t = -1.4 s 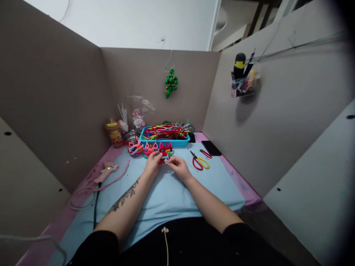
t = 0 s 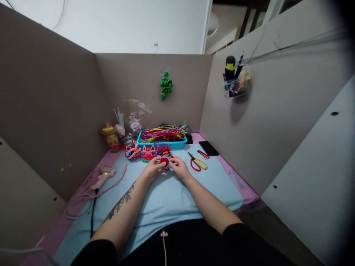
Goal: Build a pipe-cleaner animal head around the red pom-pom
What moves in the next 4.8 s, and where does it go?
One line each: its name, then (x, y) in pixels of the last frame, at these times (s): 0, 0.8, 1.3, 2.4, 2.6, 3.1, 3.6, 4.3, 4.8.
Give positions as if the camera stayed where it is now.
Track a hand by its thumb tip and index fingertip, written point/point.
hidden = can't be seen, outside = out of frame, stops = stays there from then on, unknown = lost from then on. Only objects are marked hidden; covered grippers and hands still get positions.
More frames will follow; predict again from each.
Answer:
right hand: (169, 163)/(168, 161) (171, 161)/(171, 158) (172, 160)/(171, 159) (168, 164)/(170, 167) (168, 163)/(170, 168) (168, 164)/(168, 162) (178, 154)/(176, 156) (170, 161)/(171, 164) (170, 161)/(172, 164)

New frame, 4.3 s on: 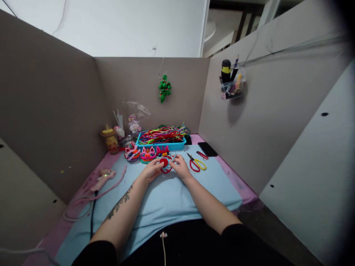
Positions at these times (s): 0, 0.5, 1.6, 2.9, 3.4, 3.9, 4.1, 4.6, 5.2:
right hand: (169, 162)/(170, 165) (169, 162)/(171, 165) (170, 163)/(170, 161) (173, 158)/(173, 161) (172, 160)/(172, 158) (172, 160)/(170, 158) (170, 161)/(169, 158) (169, 162)/(169, 165) (169, 163)/(169, 164)

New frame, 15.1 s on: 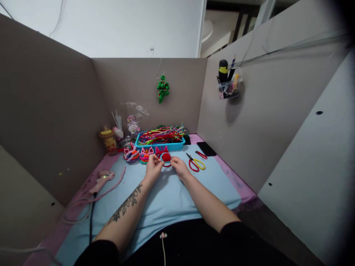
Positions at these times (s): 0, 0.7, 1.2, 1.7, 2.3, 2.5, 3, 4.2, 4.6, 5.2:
left hand: (165, 162)/(157, 159) (164, 161)/(156, 161) (165, 161)/(156, 161) (166, 161)/(158, 161) (165, 161)/(157, 161) (166, 162)/(158, 161) (162, 159)/(161, 159) (164, 161)/(164, 157) stops

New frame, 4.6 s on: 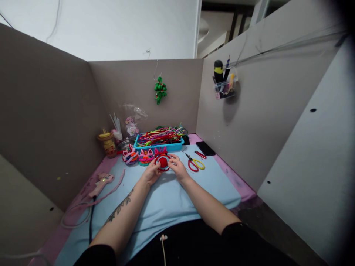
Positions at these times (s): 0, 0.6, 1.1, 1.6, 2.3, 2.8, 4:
right hand: (167, 162)/(168, 165) (167, 163)/(168, 166) (166, 165)/(168, 165) (164, 170)/(165, 164) (167, 163)/(168, 167) stops

